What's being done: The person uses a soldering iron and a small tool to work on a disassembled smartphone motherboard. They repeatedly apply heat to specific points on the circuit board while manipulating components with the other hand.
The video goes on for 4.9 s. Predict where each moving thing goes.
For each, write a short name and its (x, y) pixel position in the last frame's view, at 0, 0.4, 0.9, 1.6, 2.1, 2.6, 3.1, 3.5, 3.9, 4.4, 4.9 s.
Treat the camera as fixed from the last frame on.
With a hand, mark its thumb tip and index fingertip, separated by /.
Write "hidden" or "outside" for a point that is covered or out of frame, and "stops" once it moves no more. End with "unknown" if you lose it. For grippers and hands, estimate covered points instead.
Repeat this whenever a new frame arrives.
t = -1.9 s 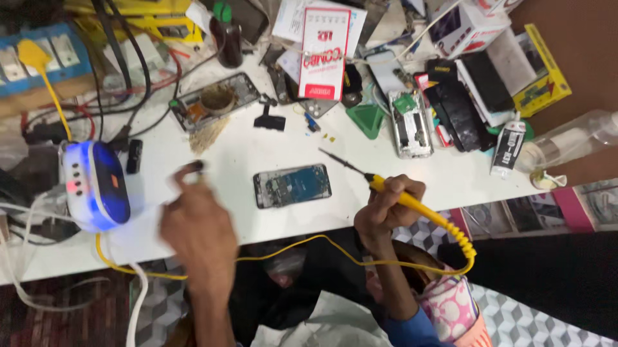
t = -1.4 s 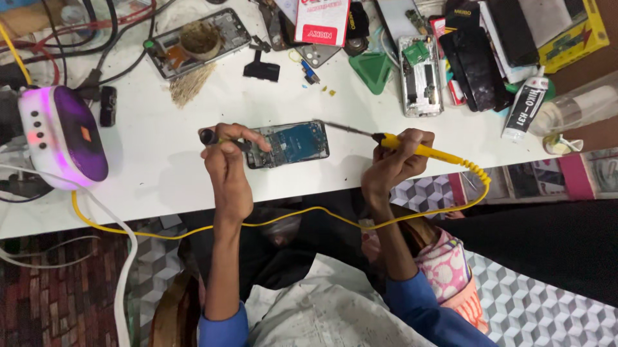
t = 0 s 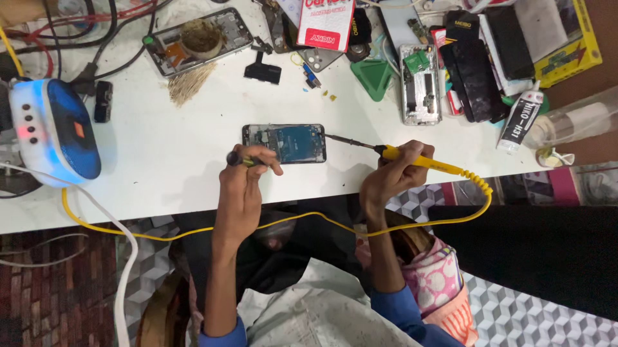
yellow soldering iron: (398, 154) (403, 161) (407, 161) (410, 157) (410, 157) (407, 152) (404, 151) (410, 160) (410, 161) (409, 150) (408, 156)
small green and black screwdriver: (245, 160) (232, 144) (245, 144) (242, 146) (236, 145) (249, 148) (247, 151) (251, 152) (247, 154) (248, 153) (244, 148)
left hand: (255, 163)/(270, 156) (249, 143)/(250, 126) (260, 145)/(260, 142) (253, 149)/(231, 121) (253, 147)/(225, 123) (265, 152)/(241, 129) (263, 156)/(239, 135) (265, 155)/(252, 139) (262, 155)/(253, 144) (261, 161)/(242, 138) (261, 156)/(242, 135)
right hand: (419, 146)/(402, 154) (425, 151)/(405, 157) (430, 150)/(412, 157) (440, 148)/(417, 155) (428, 141)/(414, 152) (434, 139)/(412, 147) (426, 136)/(407, 149) (440, 149)/(416, 158) (435, 148)/(416, 156) (435, 143)/(417, 150) (432, 142)/(413, 154)

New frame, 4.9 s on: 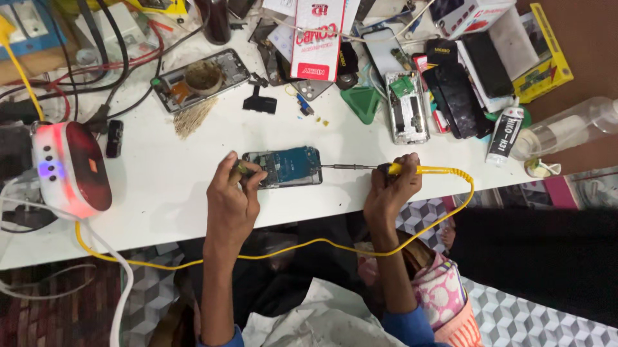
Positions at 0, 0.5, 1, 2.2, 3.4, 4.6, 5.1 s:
yellow soldering iron: (396, 170) (393, 172) (394, 174) (382, 179) (391, 180) (383, 187) (391, 188)
small green and black screwdriver: (242, 170) (246, 176) (243, 174) (238, 173) (264, 127) (291, 117) (288, 118)
left hand: (259, 177)/(240, 157) (260, 173)/(238, 156) (255, 172)/(239, 155) (253, 175)/(229, 152) (267, 141)/(254, 106) (287, 132)/(284, 97) (292, 129)/(280, 97)
right hand: (417, 155)/(401, 167) (413, 155)/(400, 166) (415, 160)/(403, 168) (401, 168)/(388, 177) (416, 175)/(400, 175) (400, 176)/(390, 182) (410, 182)/(400, 185)

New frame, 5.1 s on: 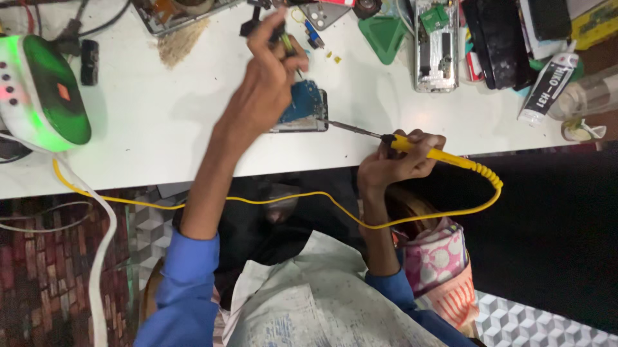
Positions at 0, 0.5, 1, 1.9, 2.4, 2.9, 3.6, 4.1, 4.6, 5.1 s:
yellow soldering iron: (408, 146) (404, 148) (399, 143) (392, 140) (395, 116) (392, 121) (406, 138) (402, 147) (399, 132) (401, 135)
small green and black screwdriver: (288, 46) (296, 50) (208, 88) (205, 119) (209, 120) (208, 116) (183, 117) (225, 81) (270, 121) (275, 114)
black open smartphone frame: (287, 114) (287, 114) (287, 114) (277, 111) (277, 112) (277, 112) (274, 112) (276, 108) stops
blue phone motherboard: (298, 101) (297, 105) (278, 105) (271, 102) (270, 102) (270, 104) (263, 109) (268, 117) (281, 112) (286, 102)
left hand: (293, 61)/(276, 13) (295, 66)/(285, 22) (229, 98)/(191, 74) (221, 126)/(186, 103) (226, 126)/(191, 104) (225, 128)/(190, 105) (202, 117)/(157, 99) (243, 88)/(208, 52) (279, 135)/(261, 104) (289, 120)/(294, 123)
right hand: (431, 141)/(418, 142) (431, 140)/(413, 145) (417, 133)/(400, 142) (418, 129)/(398, 136) (417, 106)/(399, 113) (411, 110)/(395, 121) (432, 128)/(411, 136) (433, 136)/(415, 142) (425, 121)/(406, 132) (423, 125)/(406, 132)

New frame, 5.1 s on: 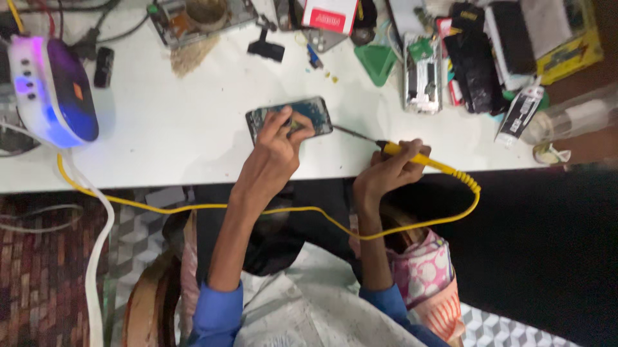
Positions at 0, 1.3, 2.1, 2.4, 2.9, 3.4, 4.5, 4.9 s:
yellow soldering iron: (400, 151) (401, 147) (404, 146) (404, 147) (400, 146) (390, 133) (407, 133) (401, 130)
small green and black screwdriver: (291, 125) (278, 114) (277, 111) (275, 110) (275, 111) (273, 107) (273, 126) (286, 125)
left hand: (304, 131)/(307, 135) (292, 120)/(279, 92) (291, 120)/(277, 90) (291, 118)/(274, 87) (291, 117)/(274, 94) (291, 114)/(278, 100) (284, 130)/(262, 114) (297, 134)/(280, 112)
right hand: (419, 143)/(404, 149) (433, 138)/(411, 144) (435, 139)/(414, 144) (431, 134)/(411, 143) (423, 130)/(402, 147) (373, 116)/(368, 123) (427, 124)/(412, 133) (421, 121)/(407, 129)

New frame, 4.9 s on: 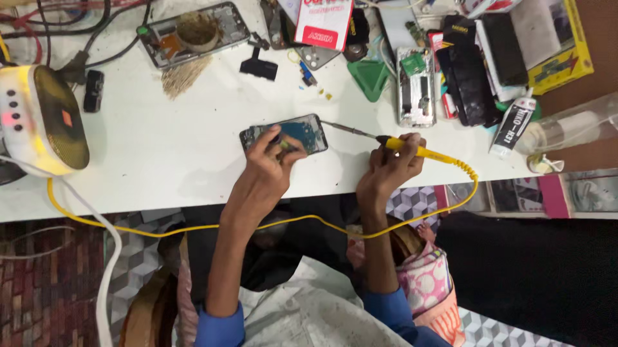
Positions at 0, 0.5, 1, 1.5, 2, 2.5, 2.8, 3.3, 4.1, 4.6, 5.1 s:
yellow soldering iron: (398, 146) (393, 142) (387, 151) (361, 80) (285, 26) (264, 37) (261, 40) (260, 41) (379, 118) (401, 157) (395, 160)
small green and black screwdriver: (285, 146) (259, 153) (247, 151) (240, 149) (244, 150) (238, 151) (239, 150) (238, 149) (247, 161) (213, 158) (213, 151)
black open smartphone frame: (284, 139) (286, 138) (273, 150) (281, 155) stops
blue phone motherboard: (293, 134) (292, 135) (283, 147) stops
left hand: (296, 153)/(279, 134) (275, 156)/(250, 145) (265, 152)/(235, 137) (256, 153)/(224, 135) (261, 153)/(246, 139) (260, 152)/(223, 133) (259, 151)/(222, 133) (258, 153)/(222, 135) (262, 164)/(254, 161) (236, 155)/(201, 148) (232, 151)/(196, 139)
right hand: (418, 136)/(404, 144) (412, 132)/(399, 143) (406, 136)/(395, 147) (378, 75)/(376, 78) (284, 29)/(283, 17) (264, 46)/(258, 31) (260, 48)/(252, 33) (263, 49)/(253, 37) (399, 120)/(398, 111) (426, 160)/(407, 155) (426, 159)/(402, 157)

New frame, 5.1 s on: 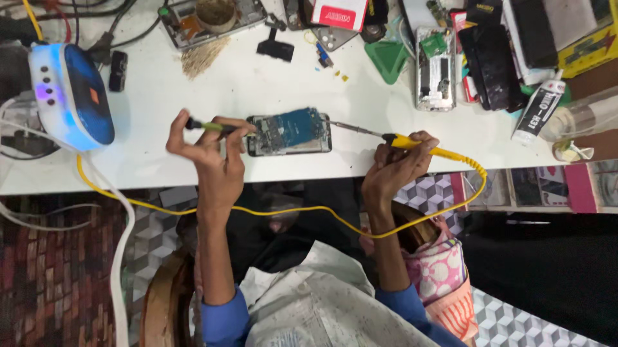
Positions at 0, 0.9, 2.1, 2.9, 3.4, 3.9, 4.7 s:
yellow soldering iron: (404, 143) (404, 145) (401, 149) (402, 151) (395, 158) (384, 138) (374, 147)
small green and black screwdriver: (214, 126) (226, 126) (234, 129) (235, 130) (237, 133) (236, 131) (229, 135)
left hand: (234, 127)/(196, 113) (241, 127)/(210, 115) (252, 131)/(219, 119) (252, 128)/(217, 113) (254, 132)/(220, 118) (256, 132)/(220, 118) (248, 140)/(211, 124)
right hand: (436, 142)/(412, 141) (441, 140)/(418, 144) (434, 143)/(414, 152) (433, 144)/(413, 155) (421, 144)/(402, 157) (381, 114)/(376, 139) (361, 133)/(362, 133)

